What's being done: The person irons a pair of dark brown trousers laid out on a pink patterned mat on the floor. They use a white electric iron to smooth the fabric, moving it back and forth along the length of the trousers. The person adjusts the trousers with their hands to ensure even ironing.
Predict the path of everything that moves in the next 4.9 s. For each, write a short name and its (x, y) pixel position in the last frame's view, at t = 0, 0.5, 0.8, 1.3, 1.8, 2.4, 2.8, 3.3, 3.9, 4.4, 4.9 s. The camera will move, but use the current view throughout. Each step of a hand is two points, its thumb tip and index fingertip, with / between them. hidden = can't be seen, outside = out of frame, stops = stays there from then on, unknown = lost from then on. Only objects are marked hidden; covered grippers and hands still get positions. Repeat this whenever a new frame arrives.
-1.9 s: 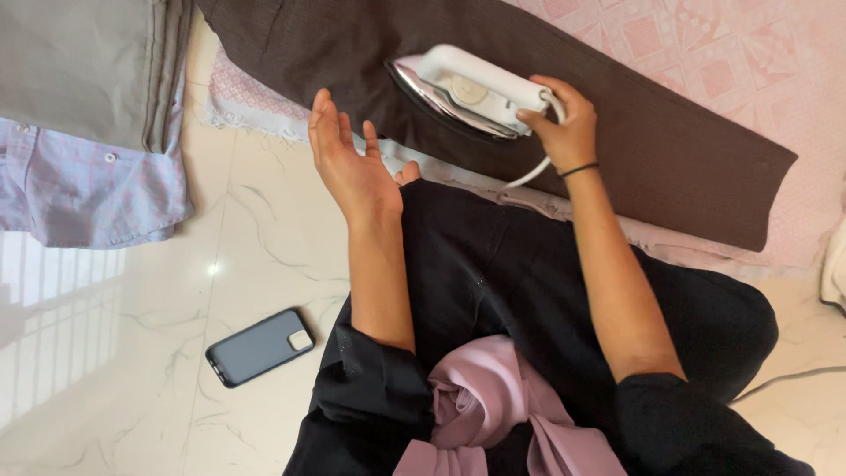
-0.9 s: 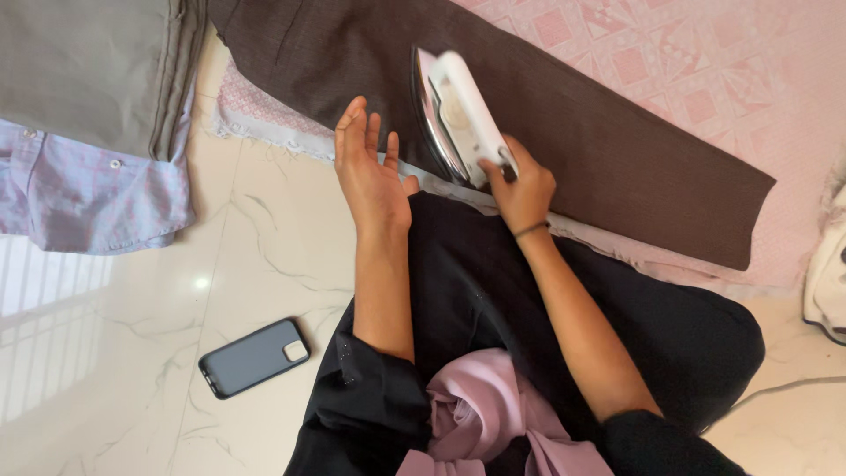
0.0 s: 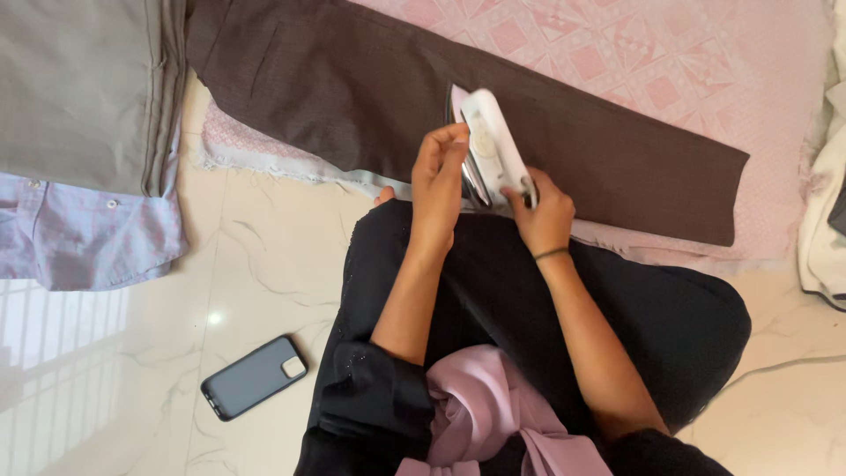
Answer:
white electric iron: (489, 148) (523, 138) (547, 173) (575, 122) (604, 154) (610, 209) (684, 162) (640, 219) (724, 198) (705, 203) (705, 203)
left hand: (456, 137)/(465, 127) (460, 133)/(467, 125) (467, 133)/(472, 129) (470, 129)/(474, 123) (475, 135)/(481, 133) (472, 138)/(480, 135) (471, 140)/(476, 136) (467, 143)/(474, 139) (480, 150)/(482, 145) (666, 385)/(648, 338) outside
right hand: (504, 186)/(524, 169) (529, 175)/(550, 165) (544, 216)/(569, 209) (563, 161)/(600, 118) (581, 185)/(628, 156) (583, 233)/(636, 212) (657, 172)/(717, 163) (611, 233)/(670, 225) (706, 215)/(766, 202) (610, 190)/(646, 168) (611, 173)/(624, 155)

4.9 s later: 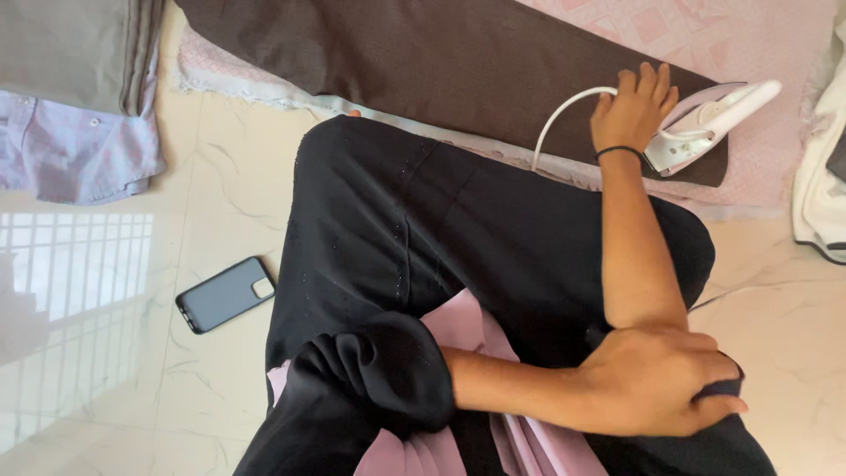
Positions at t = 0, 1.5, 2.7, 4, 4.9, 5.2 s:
white electric iron: (703, 126) (629, 70) (424, 81) (389, 104) (380, 83) (404, 107)
left hand: (738, 411)/(714, 384) (749, 456)/(795, 450) (602, 433)/(617, 419) (356, 74)/(360, 62) (364, 78)/(357, 63) (362, 79)/(353, 63)
right hand: (608, 98)/(622, 77) (588, 77)/(621, 37) (438, 82)/(426, 53) (419, 140)/(423, 98) (416, 131)/(422, 92) (428, 149)/(436, 112)

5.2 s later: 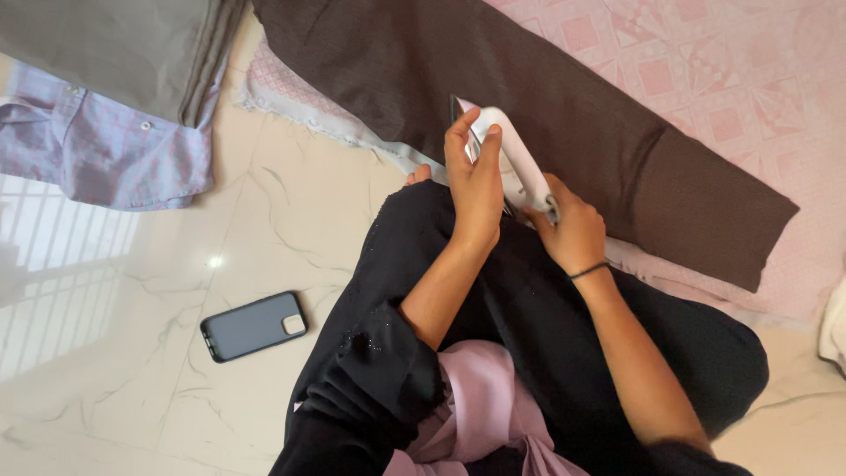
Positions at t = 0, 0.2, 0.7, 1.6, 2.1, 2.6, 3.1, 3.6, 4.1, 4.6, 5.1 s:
white electric iron: (509, 159) (472, 82) (511, 122) (557, 146) (578, 135) (578, 162) (578, 162) (578, 162) (578, 162) (580, 155) (634, 193)
dark brown trousers: (522, 99) (522, 99) (522, 99) (522, 99) (522, 99) (522, 99) (498, 132) (495, 137) (525, 127) stops
left hand: (494, 132)/(481, 111) (495, 129)/(481, 110) (498, 134)/(485, 113) (518, 136)/(514, 121) (519, 138)/(518, 125) (518, 142)/(523, 132) (527, 139)/(526, 128) (531, 138)/(530, 129) (530, 138)/(530, 130) (522, 143)/(525, 134) (524, 142)/(529, 135)
right hand: (523, 204)/(540, 171) (493, 136)/(512, 105) (523, 170)/(544, 141) (549, 195)/(579, 189) (564, 160)/(594, 162) (615, 214)/(612, 204) (762, 232)/(785, 236) (781, 234)/(785, 246) (722, 178)/(738, 182) (592, 160)/(622, 125) (641, 217)/(672, 181)

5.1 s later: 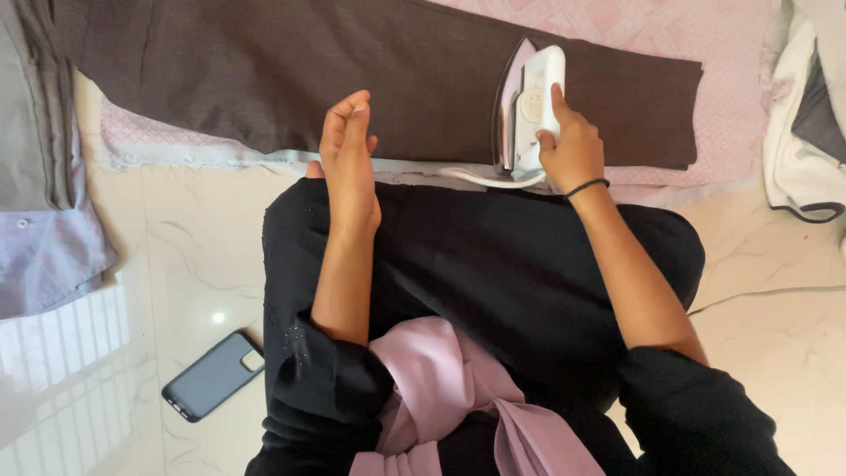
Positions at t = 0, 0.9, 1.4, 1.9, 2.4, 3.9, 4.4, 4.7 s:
white electric iron: (530, 108) (579, 96) (594, 139) (638, 103) (564, 122) (439, 123) (399, 56) (404, 63)
left hand: (359, 107)/(368, 96) (370, 111)/(380, 101) (372, 113)/(380, 104) (380, 109)/(388, 101) (381, 108)/(387, 101) (313, 140)/(299, 121) (584, 308)/(567, 266) (639, 440)/(606, 407)
right hand: (543, 131)/(558, 83) (592, 115)/(614, 67) (597, 159)/(638, 118) (663, 92)/(690, 87) (562, 147)/(605, 97) (459, 148)/(460, 88) (406, 85)/(422, 18) (407, 99)/(432, 28)

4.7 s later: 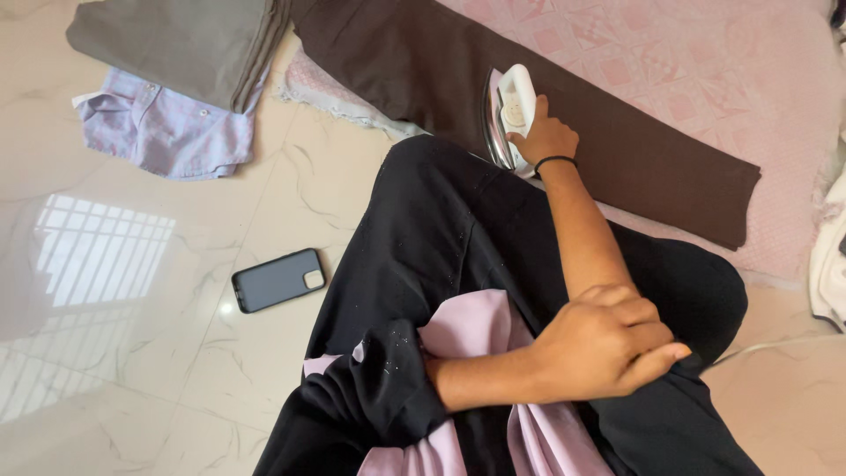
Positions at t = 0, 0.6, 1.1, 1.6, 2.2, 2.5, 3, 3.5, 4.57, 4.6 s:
left hand: (688, 364)/(659, 348) outside (561, 253)/(533, 208) (692, 331)/(692, 316) (559, 328)/(570, 328) (565, 343)/(567, 339) (559, 314)/(540, 314) (580, 383)/(571, 378) (597, 387)/(637, 361) (593, 389)/(635, 363)
right hand: (510, 137)/(546, 94) (566, 90)/(574, 96) (538, 46)/(541, 46) (516, 46)/(523, 44) outside outside outside outside outside outside

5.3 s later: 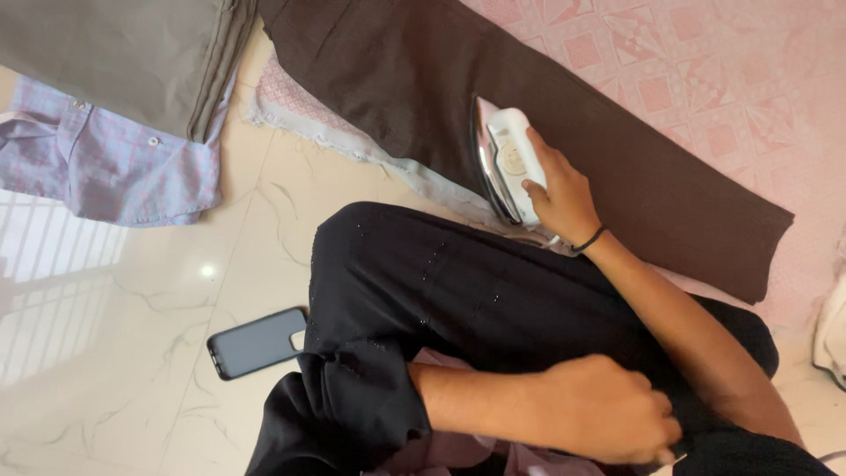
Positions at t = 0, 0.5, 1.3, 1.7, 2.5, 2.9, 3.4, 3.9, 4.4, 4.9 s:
white electric iron: (512, 164) (445, 50) (502, 147) (517, 140) (579, 144) (579, 212) (620, 164) (648, 222) (710, 246) (760, 271)
left hand: (657, 454)/(641, 430) (652, 320)/(655, 301) (636, 393)/(654, 379) (621, 405)/(697, 388) (646, 427)/(702, 413) (631, 475)/(681, 472) (672, 406)/(717, 397) (674, 447)/(706, 440) (658, 425)/(672, 421) (661, 425)/(670, 419)
right hand: (524, 182)/(531, 127) (453, 60)/outside (512, 134)/(531, 85) (513, 141)/(548, 77) (566, 146)/(625, 99) (561, 219)/(614, 175) (598, 163)/(662, 116) (631, 217)/(697, 187) (689, 249)/(741, 200) (747, 264)/(803, 255)

